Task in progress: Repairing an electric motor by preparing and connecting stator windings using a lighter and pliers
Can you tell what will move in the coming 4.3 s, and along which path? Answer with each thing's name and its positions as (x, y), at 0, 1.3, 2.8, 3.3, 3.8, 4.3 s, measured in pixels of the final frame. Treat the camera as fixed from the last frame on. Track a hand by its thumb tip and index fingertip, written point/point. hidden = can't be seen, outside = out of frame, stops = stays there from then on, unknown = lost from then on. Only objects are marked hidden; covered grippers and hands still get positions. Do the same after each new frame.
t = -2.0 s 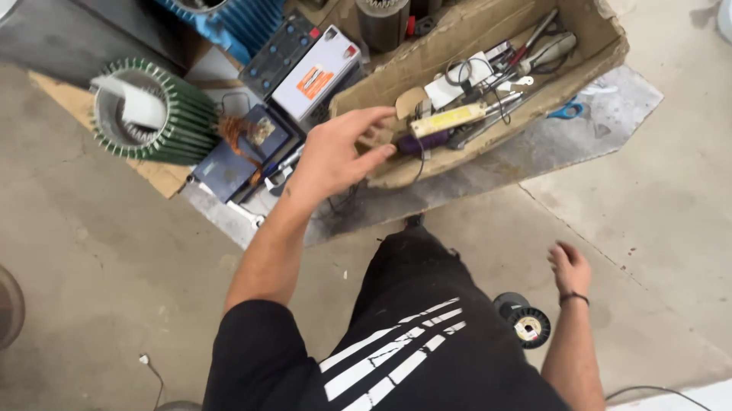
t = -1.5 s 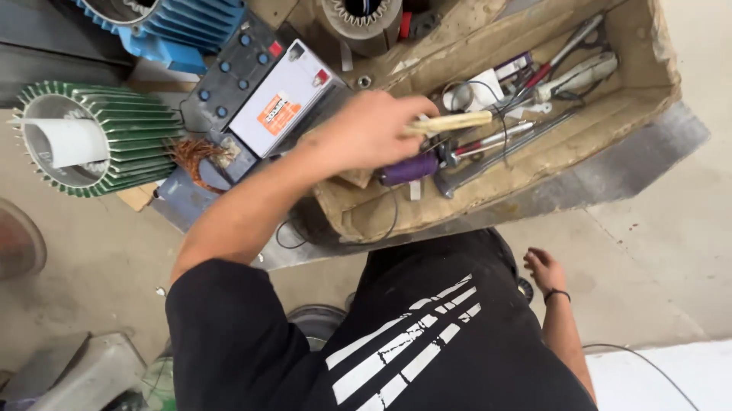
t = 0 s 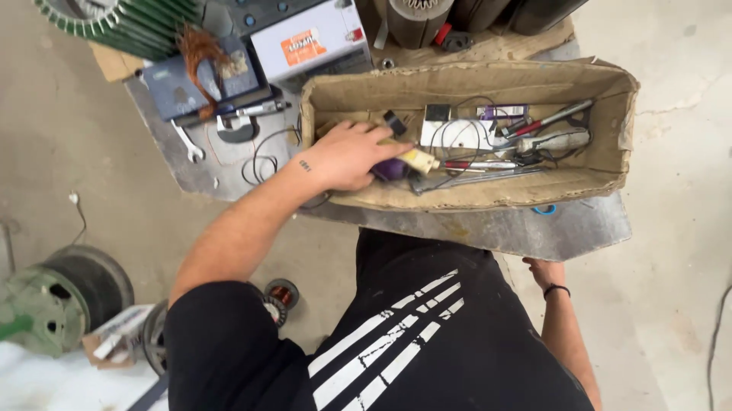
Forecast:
purple lighter: (502, 112) (367, 258) hidden outside outside outside
flat yellow box: (409, 156) (377, 181) hidden hidden hidden hidden
left hand: (372, 179)/(406, 148) (367, 257)/(373, 246) outside outside outside outside
right hand: (527, 255)/(530, 252) (505, 252)/(505, 246) (31, 7)/(43, 7) outside outside outside

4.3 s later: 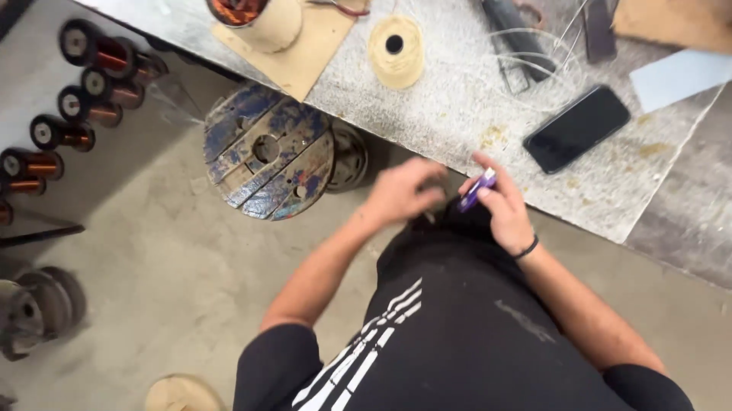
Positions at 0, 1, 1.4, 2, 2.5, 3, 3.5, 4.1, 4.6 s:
purple lighter: (477, 190) (416, 201) (381, 176) (377, 167) (371, 165) (380, 167) (380, 165) (362, 166) (366, 163)
length of white string: hidden (385, 199) (374, 199) (368, 203) (363, 200) (374, 191) (372, 191) (344, 205) (349, 199)
left hand: (446, 197)/(446, 170) (379, 191)/(384, 185) (365, 181)/(365, 175) (364, 182)/(365, 185) (359, 181)/(354, 189) (369, 169)/(362, 176) (368, 169)/(363, 176) (343, 182)/(330, 193) (346, 175)/(333, 187)
right hand: (479, 190)/(475, 156) (410, 200)/(405, 199) (378, 163)/(373, 177) (377, 153)/(368, 171) (374, 154)/(365, 168) (379, 154)/(373, 164) (382, 158)/(375, 163) (359, 159)/(359, 170) (366, 154)/(363, 168)

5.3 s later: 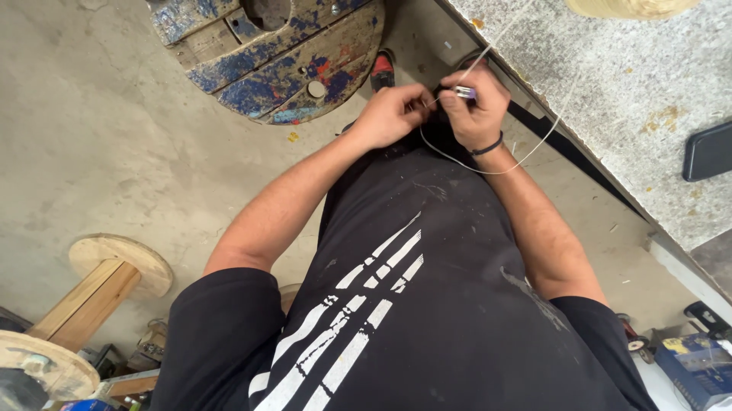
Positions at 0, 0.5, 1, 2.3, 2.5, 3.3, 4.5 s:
purple lighter: (461, 92) (482, 69) (476, 91) (459, 90) (455, 92) (457, 94) (454, 87)
length of white string: (430, 144) (437, 143) (445, 125) stops
left hand: (419, 114)/(433, 109) (454, 103)/(471, 55) (441, 97)/(490, 61) (453, 110)/(488, 60) stops
right hand: (444, 91)/(445, 83) (461, 67)/(464, 73) (457, 95)/(455, 87) (466, 77)/(455, 88) (466, 78)/(458, 97) (460, 78)/(456, 96) (469, 66)/(461, 87)

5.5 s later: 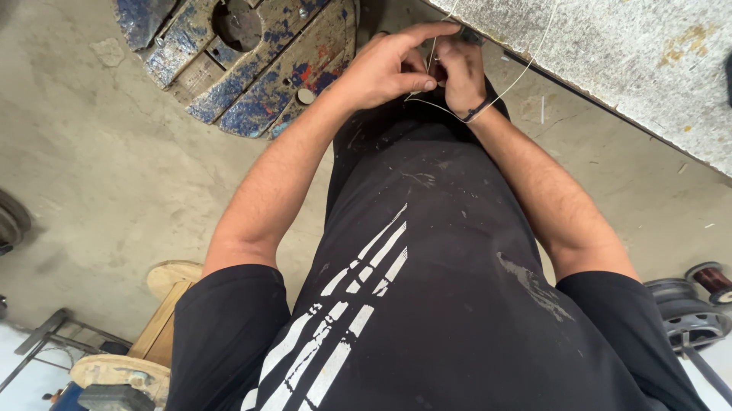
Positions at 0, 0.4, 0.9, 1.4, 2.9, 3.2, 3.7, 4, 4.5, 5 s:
purple lighter: (439, 66) (440, 64) (440, 64) (439, 63) (444, 68) (451, 59) stops
left hand: (432, 87)/(457, 27) (432, 87)/(457, 28) (432, 87)/(456, 28) (431, 86)/(455, 27) (442, 86)/(456, 28) (448, 84)/(458, 26) (447, 80)/(457, 25) (451, 79)/(454, 22) (449, 75)/(451, 21) (454, 66)/(466, 27)
right hand: (443, 44)/(444, 68) (451, 40)/(432, 66) (453, 39)/(442, 65) (452, 43)/(444, 60) (444, 51)/(447, 65) (458, 43)/(449, 56) (460, 39)/(458, 58) (457, 40)/(455, 59) (458, 40)/(456, 57) (454, 35)/(448, 51)

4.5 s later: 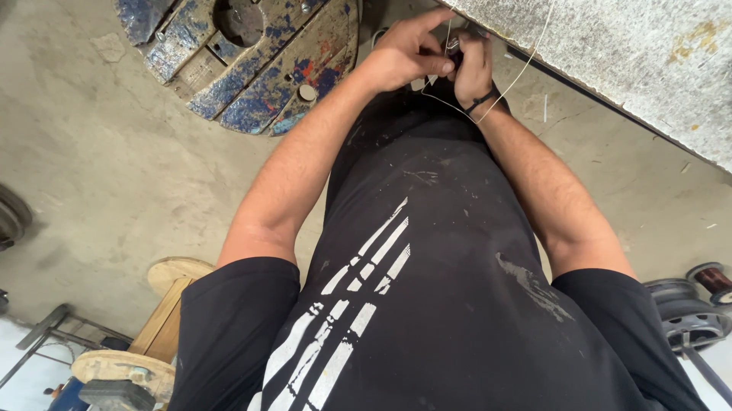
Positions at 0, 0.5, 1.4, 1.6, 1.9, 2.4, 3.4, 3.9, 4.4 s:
purple lighter: (454, 50) (457, 51) (465, 30) (467, 30) (469, 27) (492, 3) outside outside outside
length of white string: (437, 98) (444, 95) (452, 89) (453, 89) (460, 85) (488, 78) (550, 62) stops
left hand: (453, 70)/(457, 14) (459, 61)/(472, 20) (468, 51)/(463, 46) (476, 51)/(458, 49) (478, 46)/(460, 55) (495, 28)/outside (485, 18)/outside (489, 17)/outside (485, 17)/outside
right hand: (463, 33)/(461, 51) (459, 29)/(452, 46) (482, 19)/(465, 31) (482, 23)/(466, 37) (485, 27)/(469, 46) (509, 7)/(498, 9) (544, 10)/(539, 35) (569, 7)/(553, 30) (568, 4)/(544, 25)

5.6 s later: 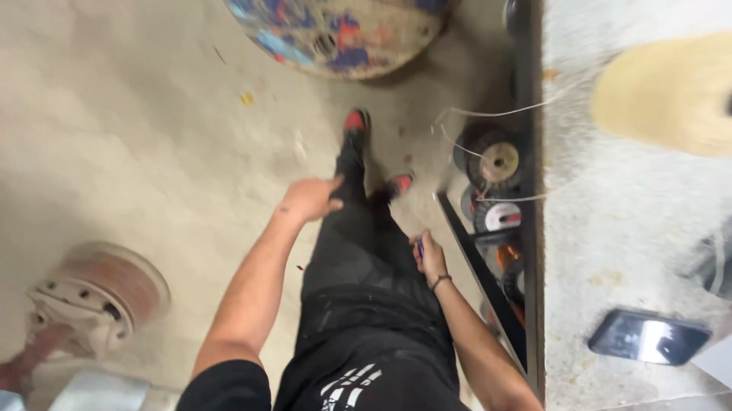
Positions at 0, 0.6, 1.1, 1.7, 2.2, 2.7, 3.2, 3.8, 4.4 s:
purple lighter: (420, 248) (485, 303) outside outside outside outside hidden hidden hidden
cone of cream twine: (666, 96) (666, 96) outside outside outside outside hidden hidden hidden
length of white string: (448, 135) (448, 135) (448, 135) hidden hidden hidden hidden (456, 169) (420, 57)
left hand: (342, 203)/(343, 179) (621, 195)/outside outside outside outside outside (491, 227)/(474, 166) (491, 138)/(497, 146) outside
right hand: (427, 230)/(410, 241) (457, 275)/(458, 261) (572, 400)/(575, 395) (587, 389)/(619, 389) outside outside (554, 268)/(590, 240) (673, 249)/(684, 243) (709, 322)/outside

